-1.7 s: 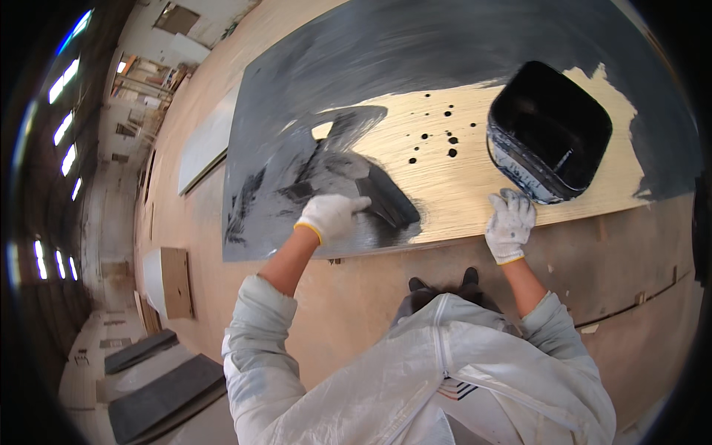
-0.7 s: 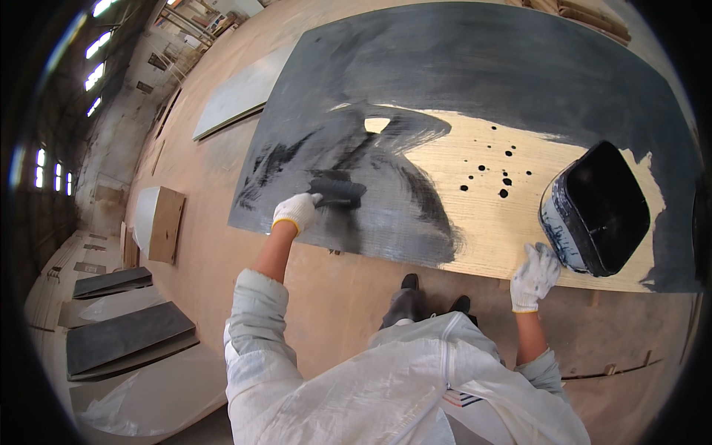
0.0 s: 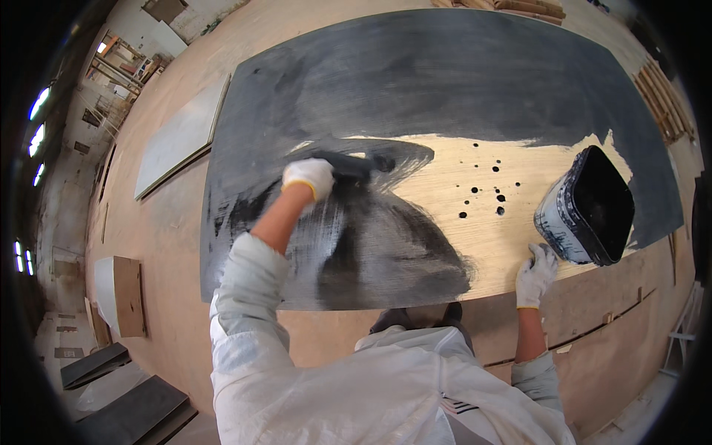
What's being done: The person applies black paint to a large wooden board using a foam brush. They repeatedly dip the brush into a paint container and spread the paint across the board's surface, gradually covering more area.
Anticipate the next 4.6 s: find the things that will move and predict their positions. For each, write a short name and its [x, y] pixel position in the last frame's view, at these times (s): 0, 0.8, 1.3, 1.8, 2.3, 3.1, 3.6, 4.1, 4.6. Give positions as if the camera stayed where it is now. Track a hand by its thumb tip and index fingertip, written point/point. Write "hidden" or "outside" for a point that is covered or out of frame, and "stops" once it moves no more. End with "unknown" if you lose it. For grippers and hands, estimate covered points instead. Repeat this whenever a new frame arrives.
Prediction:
black wide paint spreader with handle: [346, 169] [344, 171] [308, 154] [287, 150] [337, 141] [386, 145] [391, 134] [419, 132] [395, 145]
left hand: [331, 183]/[333, 179] [322, 187]/[330, 177] [295, 169]/[296, 164] [274, 161]/[273, 159] [325, 151]/[323, 151] [362, 154]/[360, 151] [376, 150]/[371, 148] [395, 145]/[389, 145] [373, 158]/[369, 156]
right hand: [534, 263]/[536, 246] [534, 258]/[540, 241] [533, 258]/[539, 242] [531, 261]/[538, 245] [530, 262]/[537, 245] [522, 261]/[532, 243] [517, 258]/[529, 241] [513, 256]/[527, 242] [512, 255]/[525, 241]

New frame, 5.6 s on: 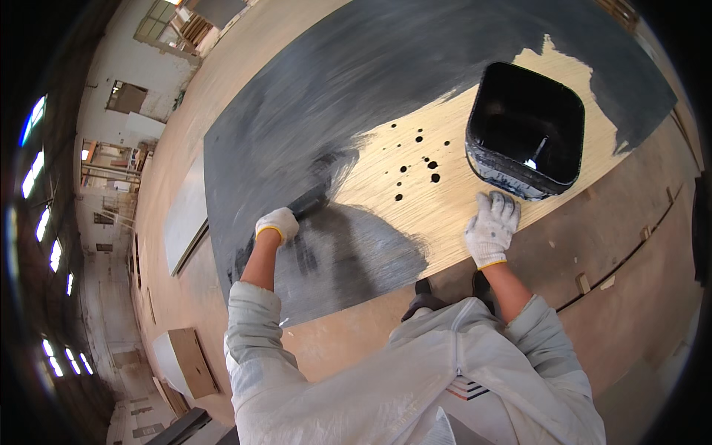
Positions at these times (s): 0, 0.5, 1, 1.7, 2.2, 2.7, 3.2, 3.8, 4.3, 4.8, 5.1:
black wide paint spreader with handle: [307, 204] [342, 213] [338, 207] [271, 280] [292, 208] [428, 210] [428, 225] [590, 63] [599, 71] hidden hidden
square black paint bucket: [525, 132] [525, 132] [525, 132] [525, 132] [525, 132] [525, 132] [525, 132] [522, 130] [581, 91] [648, 86] [649, 80]
left hand: [299, 224]/[298, 223] [314, 230]/[316, 223] [327, 225]/[325, 218] [263, 303]/[261, 288] [275, 228]/[282, 212] [422, 244]/[410, 220] [452, 304]/[454, 296] [500, 162]/[495, 156] [563, 119]/[556, 116] [643, 91]/[635, 88] [647, 82]/[645, 85]
right hand: [474, 216]/[483, 194] [484, 216]/[488, 193] [491, 210]/[493, 189] [505, 203]/[504, 184] [492, 207]/[494, 188] [490, 278]/[487, 267] [444, 271]/[446, 260] [623, 140]/[619, 123] [640, 109]/[636, 101] [649, 65]/[643, 63] [653, 76]/[649, 73]

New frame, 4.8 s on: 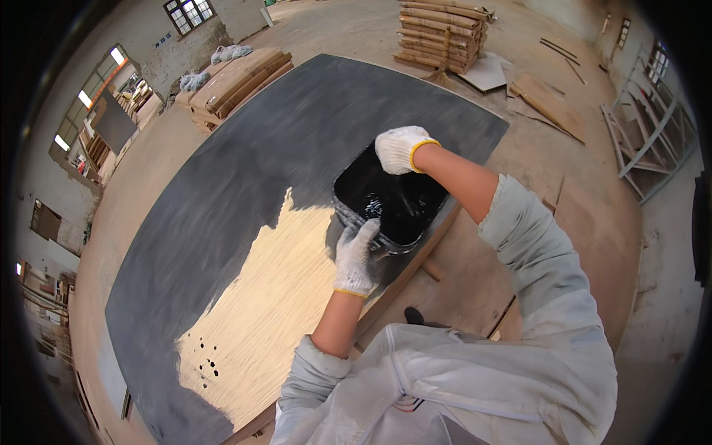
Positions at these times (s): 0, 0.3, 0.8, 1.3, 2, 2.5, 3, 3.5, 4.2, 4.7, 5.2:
black wide paint spreader with handle: hidden hidden hidden [428, 103] [229, 318] [227, 356] [290, 220] [310, 285] [195, 367] [205, 344] [254, 371]
square black paint bucket: [389, 200] [412, 171] stops
left hand: [372, 221]/[371, 216] [398, 185]/[403, 186] [399, 188]/[400, 198] [289, 387]/[283, 382] outside [298, 440]/[293, 437] [282, 409]/[261, 400] [291, 409]/[264, 401] [295, 444]/[293, 438] outside outside
right hand: [395, 162]/[392, 159] [427, 152]/[424, 150] [435, 136]/[433, 137] [461, 87]/[447, 76] [239, 329]/[239, 320] [250, 366]/[243, 353] [309, 229]/[300, 218] [339, 305]/[326, 290] [210, 373]/[208, 364] [220, 348]/[212, 336] [276, 377]/[263, 363]

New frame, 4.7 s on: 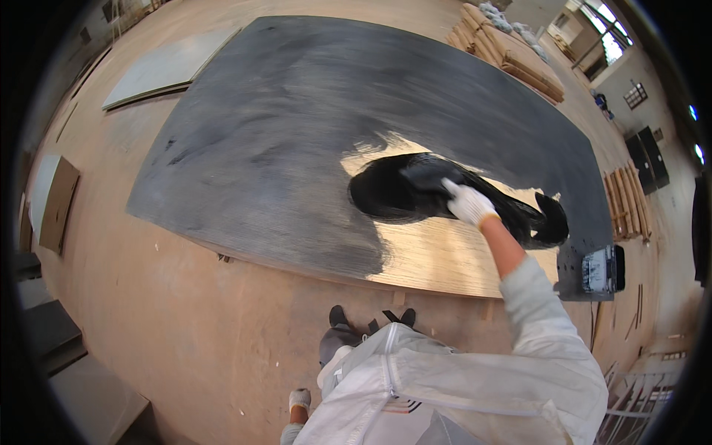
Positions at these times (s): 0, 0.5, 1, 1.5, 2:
black wide paint spreader with handle: [429, 176] [455, 250] [515, 199] [521, 201] [548, 255]
left hand: [305, 386]/[305, 387] [299, 341]/[301, 340] [302, 345]/[304, 343] [312, 356]/[312, 354] [311, 347]/[312, 347]
right hand: [453, 201]/[446, 182] [481, 278]/[473, 255] [523, 228]/[518, 210] [535, 232]/[527, 213] [555, 281]/[553, 266]

